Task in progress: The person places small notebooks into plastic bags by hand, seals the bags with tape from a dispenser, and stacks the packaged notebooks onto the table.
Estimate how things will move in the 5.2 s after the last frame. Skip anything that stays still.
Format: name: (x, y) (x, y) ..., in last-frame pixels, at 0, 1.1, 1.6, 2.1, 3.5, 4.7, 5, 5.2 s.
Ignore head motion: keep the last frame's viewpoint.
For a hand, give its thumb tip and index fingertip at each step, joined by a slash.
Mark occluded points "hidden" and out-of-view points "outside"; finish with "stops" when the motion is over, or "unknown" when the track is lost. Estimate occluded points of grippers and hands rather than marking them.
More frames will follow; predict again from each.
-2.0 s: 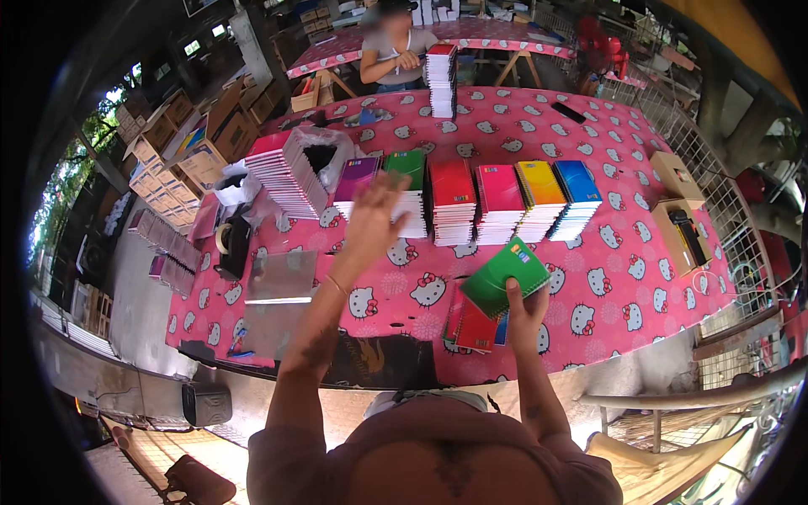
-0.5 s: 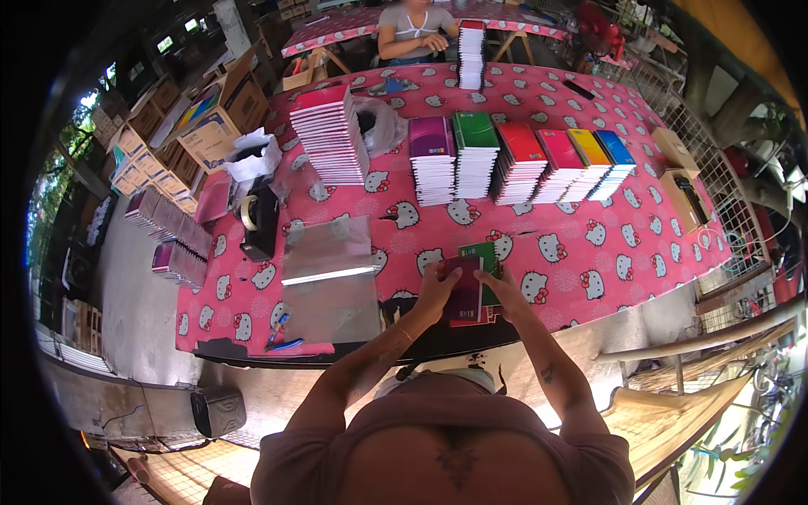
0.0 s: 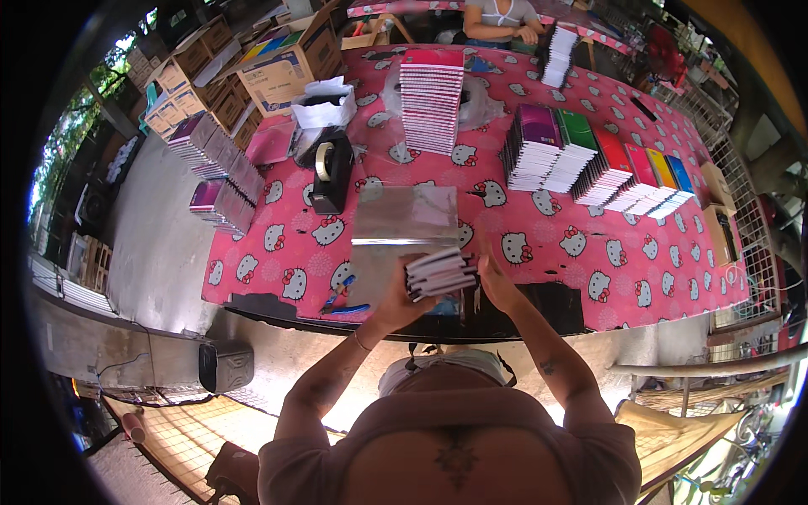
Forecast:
bundle of small spiral notebooks: (439, 273) (422, 270) (429, 264) (421, 271) (407, 237) stops
left hand: (438, 304)/(429, 260) (421, 297)/(406, 250) (436, 298)/(436, 246) (419, 299)/(409, 262) (378, 215)/(376, 236) (368, 298)/(368, 292) stops
right hand: (470, 258)/(464, 235) (415, 296)/(432, 240) (423, 291)/(438, 240) (414, 297)/(430, 251) (436, 232)/(435, 230) (418, 305)/(417, 299) stops

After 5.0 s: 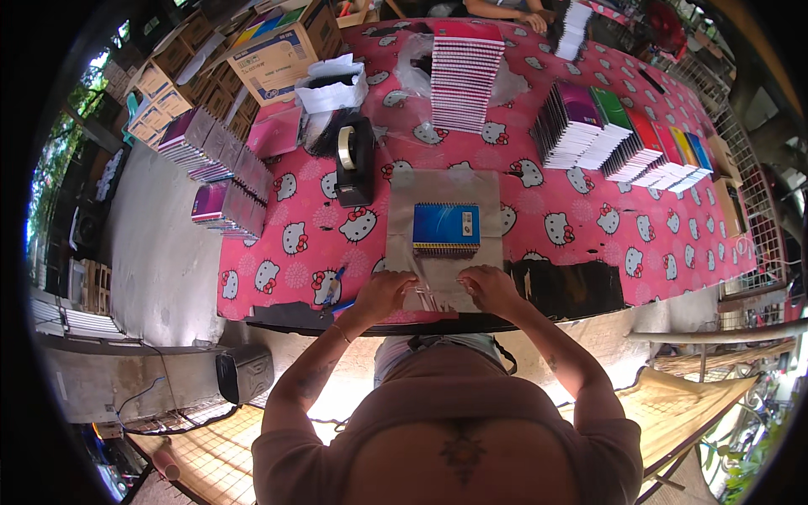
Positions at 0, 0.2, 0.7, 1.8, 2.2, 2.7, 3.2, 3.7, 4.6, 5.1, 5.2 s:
clear plastic wrapping sheet: (444, 240) (443, 240) (447, 227) (443, 220) (444, 219) (447, 228) (443, 227) (441, 224) (434, 223) (449, 224) (449, 224)
left hand: (411, 290)/(412, 284) (408, 290)/(409, 282) (399, 244)/(400, 240) (437, 179)/(437, 175) (444, 186)/(441, 181) (440, 232)/(443, 222) (436, 220)/(439, 217) (433, 238)/(436, 223) (341, 205)/(344, 204) (439, 222)/(431, 228) (438, 228)/(424, 230)
right hand: (464, 288)/(462, 280) (469, 292)/(465, 285) (493, 247)/(491, 245) (424, 272)/(426, 241) (429, 272)/(425, 240) (421, 270)/(421, 241) (428, 262)/(434, 225) (459, 260)/(453, 226) (458, 254)/(454, 232) (452, 256)/(453, 235) (449, 256)/(452, 235)

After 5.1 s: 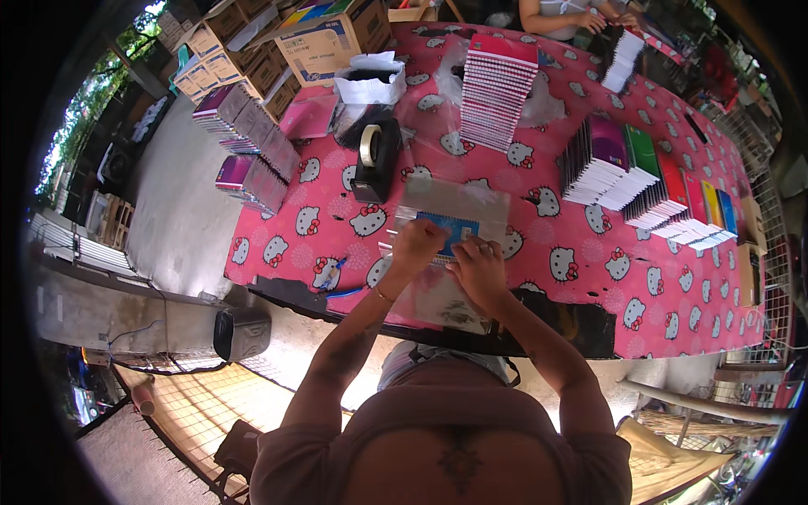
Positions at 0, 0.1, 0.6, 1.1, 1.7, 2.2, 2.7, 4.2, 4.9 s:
bundle of small spiral notebooks: (447, 237) (445, 236) (445, 232) (440, 241) (441, 239) (441, 241) (447, 239) (448, 239) (445, 254)
left hand: (444, 233)/(437, 237) (443, 238)/(429, 238) (451, 269)/(457, 248) (347, 188)/(338, 176) (350, 201)/(351, 201) (410, 233)/(417, 227) (453, 216)/(467, 192) (441, 217)/(447, 199) (433, 256)/(439, 238)
right hand: (451, 269)/(456, 249) (448, 268)/(454, 248) (451, 207)/(455, 212) (471, 248)/(465, 223) (429, 248)/(429, 223) (438, 248)/(456, 215) (456, 270)/(454, 239) (451, 211)/(453, 193) (458, 256)/(455, 238)

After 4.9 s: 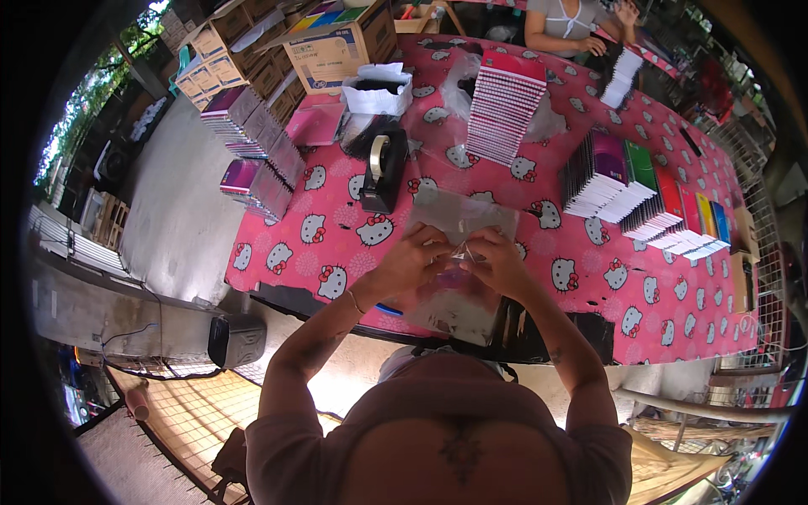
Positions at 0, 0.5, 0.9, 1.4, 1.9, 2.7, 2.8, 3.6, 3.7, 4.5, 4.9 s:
clear plastic wrapping sheet: (456, 260) (467, 244) (461, 246) (461, 248) (465, 251) (454, 256) (450, 258) (467, 271) (465, 273) (454, 280) (466, 273)
left hand: (443, 266)/(450, 248) (458, 235)/(454, 221) (371, 183)/(372, 186) (370, 179)/(365, 179) (390, 199)/(386, 198) (470, 268)/(458, 225) (468, 263)/(454, 224) (366, 194)/(364, 190) (371, 189)/(372, 186) (445, 257)/(456, 252) (449, 258)/(452, 254)
right hand: (467, 265)/(465, 248) (469, 245)/(480, 213) (463, 242)/(475, 219) (465, 242)/(478, 219) (470, 246)/(486, 221) (461, 285)/(454, 281) (453, 290)/(443, 288) (465, 270)/(465, 252) (455, 275)/(456, 260) (448, 282)/(458, 256) (482, 293)/(489, 267)

